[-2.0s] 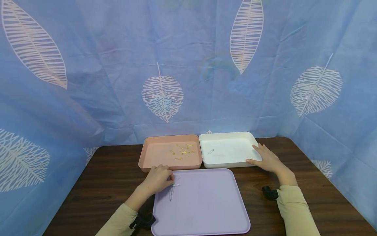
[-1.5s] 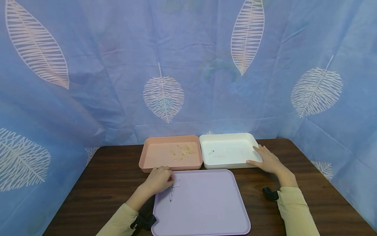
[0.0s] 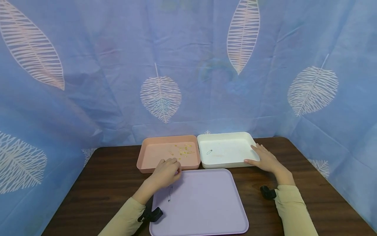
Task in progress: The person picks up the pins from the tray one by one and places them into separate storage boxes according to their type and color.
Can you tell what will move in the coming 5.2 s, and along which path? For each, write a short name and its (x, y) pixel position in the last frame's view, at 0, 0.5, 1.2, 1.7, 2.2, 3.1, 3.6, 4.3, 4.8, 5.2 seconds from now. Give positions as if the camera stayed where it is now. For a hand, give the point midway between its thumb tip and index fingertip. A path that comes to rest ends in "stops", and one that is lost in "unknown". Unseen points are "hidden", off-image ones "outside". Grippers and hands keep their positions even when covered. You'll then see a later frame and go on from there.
silver safety pin: (180, 172) (196, 167) (210, 151) hidden hidden hidden hidden (211, 147) stops
left hand: (184, 173) (199, 166) (212, 152) (215, 147) (214, 143) (215, 140) (213, 144) (198, 148) (187, 156) (178, 162)

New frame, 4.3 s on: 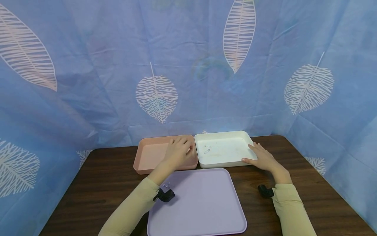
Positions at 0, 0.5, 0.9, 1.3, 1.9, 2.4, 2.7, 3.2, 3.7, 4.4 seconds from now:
silver safety pin: hidden hidden (167, 187) (167, 187) (167, 187) (167, 187) (167, 187) (168, 186) (173, 183) (185, 173)
left hand: (195, 148) (184, 156) (175, 163) (170, 171) (169, 185) (167, 188) (166, 189) (168, 188) (174, 184) (187, 175)

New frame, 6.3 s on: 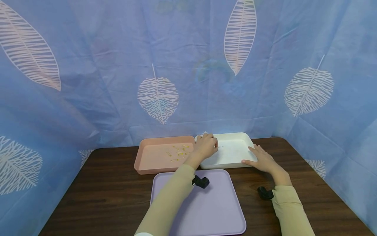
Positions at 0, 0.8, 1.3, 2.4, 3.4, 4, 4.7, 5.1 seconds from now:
left hand: (221, 148) (221, 146) (221, 146) (208, 154) (180, 169) (172, 182) (172, 188) (171, 189)

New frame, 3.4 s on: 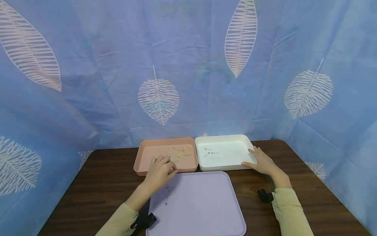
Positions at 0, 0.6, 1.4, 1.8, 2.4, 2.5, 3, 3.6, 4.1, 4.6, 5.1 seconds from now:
silver safety pin: (171, 189) (171, 189) (171, 188) (171, 188) (175, 184) (177, 182) (189, 171) (206, 163) (216, 157) (222, 154) hidden
left hand: (180, 171) (172, 183) (171, 189) (170, 191) (175, 185) (177, 183) (188, 173) (206, 164) (217, 157) (223, 155) (224, 149)

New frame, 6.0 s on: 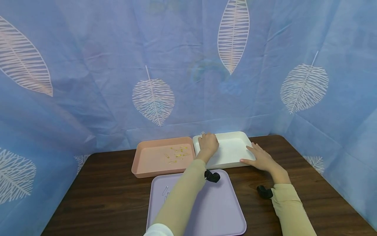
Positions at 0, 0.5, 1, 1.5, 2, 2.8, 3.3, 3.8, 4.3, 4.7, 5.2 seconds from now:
silver safety pin: (166, 190) (166, 190) (166, 190) (166, 190) (166, 190) (166, 190) (166, 189) (165, 188) (164, 189) (166, 187) (172, 182)
left hand: (221, 144) (221, 143) (216, 144) (199, 149) (183, 158) (171, 179) (171, 189) (168, 190) (165, 190) (168, 188) (174, 182)

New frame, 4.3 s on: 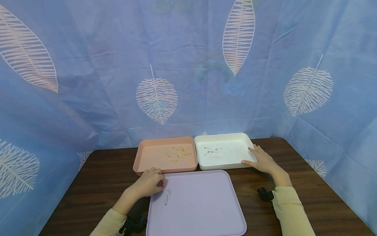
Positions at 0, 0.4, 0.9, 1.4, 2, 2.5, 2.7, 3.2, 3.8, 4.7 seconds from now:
silver safety pin: (165, 187) (167, 186) (173, 181) (181, 173) (195, 163) (207, 157) (211, 155) (214, 156) stops
left hand: (166, 189) (169, 187) (175, 181) (183, 174) (199, 164) (209, 156) (213, 155) (216, 152) (217, 151) (202, 158)

